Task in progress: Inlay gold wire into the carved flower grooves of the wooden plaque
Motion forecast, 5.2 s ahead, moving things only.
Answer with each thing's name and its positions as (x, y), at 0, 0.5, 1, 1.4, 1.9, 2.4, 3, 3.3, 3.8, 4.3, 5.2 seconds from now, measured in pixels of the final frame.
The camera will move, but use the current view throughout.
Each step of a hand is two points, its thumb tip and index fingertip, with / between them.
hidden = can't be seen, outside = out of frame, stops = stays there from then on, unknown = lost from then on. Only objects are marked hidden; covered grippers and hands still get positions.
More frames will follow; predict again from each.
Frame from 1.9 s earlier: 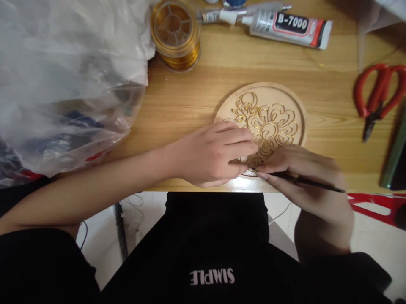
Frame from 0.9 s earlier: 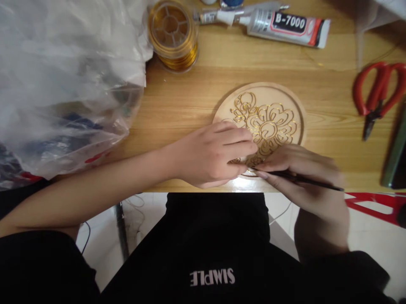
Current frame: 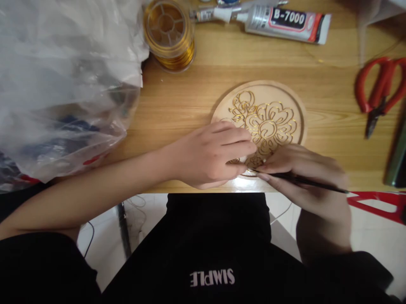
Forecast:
black tweezers: (299, 181) (298, 181) (298, 182) (298, 181) (298, 181) (296, 187) (275, 202) (277, 201) (286, 199) (291, 193) (293, 192)
right hand: (262, 178)/(263, 179) (264, 179)/(265, 180) (261, 179)/(263, 179) (261, 180)/(262, 178) (261, 181)/(261, 177) (258, 178)/(259, 180) (253, 180)/(254, 183) (256, 178)/(257, 180) (255, 180)/(259, 180) (257, 179)/(263, 177) (257, 179)/(264, 177)

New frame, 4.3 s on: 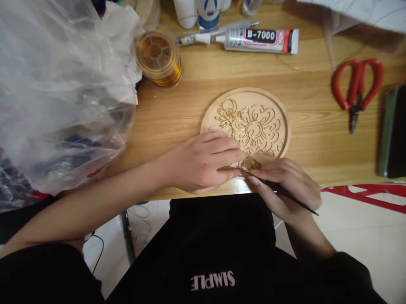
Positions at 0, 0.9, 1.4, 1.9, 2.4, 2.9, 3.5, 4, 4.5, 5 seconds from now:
black tweezers: (280, 190) (282, 189) (277, 195) (278, 192) (278, 194) (286, 194) (283, 191) (280, 188) (283, 188) (292, 188)
right hand: (249, 179)/(252, 176) (249, 179)/(255, 177) (248, 181)/(251, 180) (248, 179)/(252, 181) (250, 176)/(254, 178) (256, 173)/(260, 177) unknown

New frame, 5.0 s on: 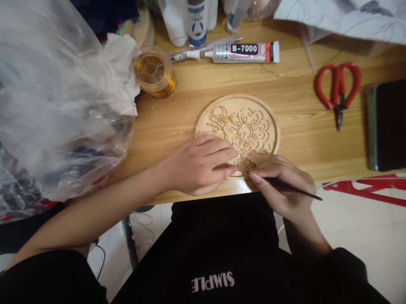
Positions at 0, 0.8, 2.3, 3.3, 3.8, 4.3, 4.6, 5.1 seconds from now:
black tweezers: (283, 185) (275, 180) (278, 180) (272, 181) (273, 183) (282, 186) (275, 184) (273, 183)
right hand: (251, 178)/(255, 180) (245, 173)/(246, 170) (247, 176)/(249, 176) (244, 177)/(245, 175) (244, 176)/(246, 177) (251, 175)/(253, 176) (245, 175)/(246, 174) (245, 176)/(243, 171)

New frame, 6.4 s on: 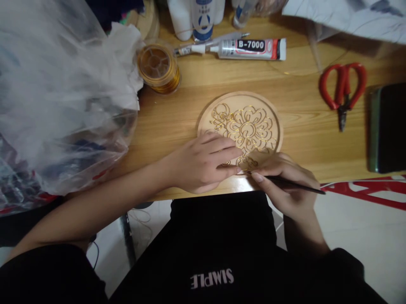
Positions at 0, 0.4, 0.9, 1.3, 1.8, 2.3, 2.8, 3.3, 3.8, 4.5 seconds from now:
black tweezers: (285, 182) (307, 184) outside outside (361, 124) (355, 122) (372, 118) (380, 158) (349, 187) (319, 184)
round wooden plaque with gold flower pattern: (240, 133) (240, 133) (240, 133) (240, 133) (240, 133) (240, 133) (239, 136) (244, 156) (240, 155) (244, 152)
left hand: (227, 177)/(236, 171) (228, 168)/(236, 163) (322, 250)/(297, 248) (250, 203)/(228, 192) (150, 212)/(150, 226) (162, 208)/(159, 210) (247, 135)/(255, 112) (253, 134)/(243, 120) (279, 117)/(267, 119) (278, 115)/(267, 117)
right hand: (253, 176)/(256, 180) (266, 179)/(271, 184) (307, 237)/(334, 265) (402, 179)/(389, 181) (326, 114)/(314, 118) (322, 109)/(315, 117) (336, 102)/(330, 108) (331, 144)/(342, 136) (304, 179)/(320, 172) (285, 180)/(294, 165)

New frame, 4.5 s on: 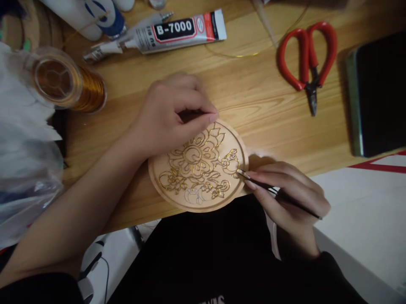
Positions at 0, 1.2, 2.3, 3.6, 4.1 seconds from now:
black tweezers: (280, 194) (282, 193) (267, 194) (252, 199) (242, 190)
round wooden plaque with gold flower pattern: (198, 163) (198, 164) (198, 163) (183, 168) (183, 168)
left hand: (221, 116)/(215, 118) (218, 115)/(214, 123) (216, 116)/(211, 125) (207, 103)/(208, 108) (199, 90)/(200, 98)
right hand: (250, 187)/(246, 176) (250, 183)/(249, 175) (240, 184)/(234, 178) (223, 194)/(220, 191) (236, 183)/(216, 174)

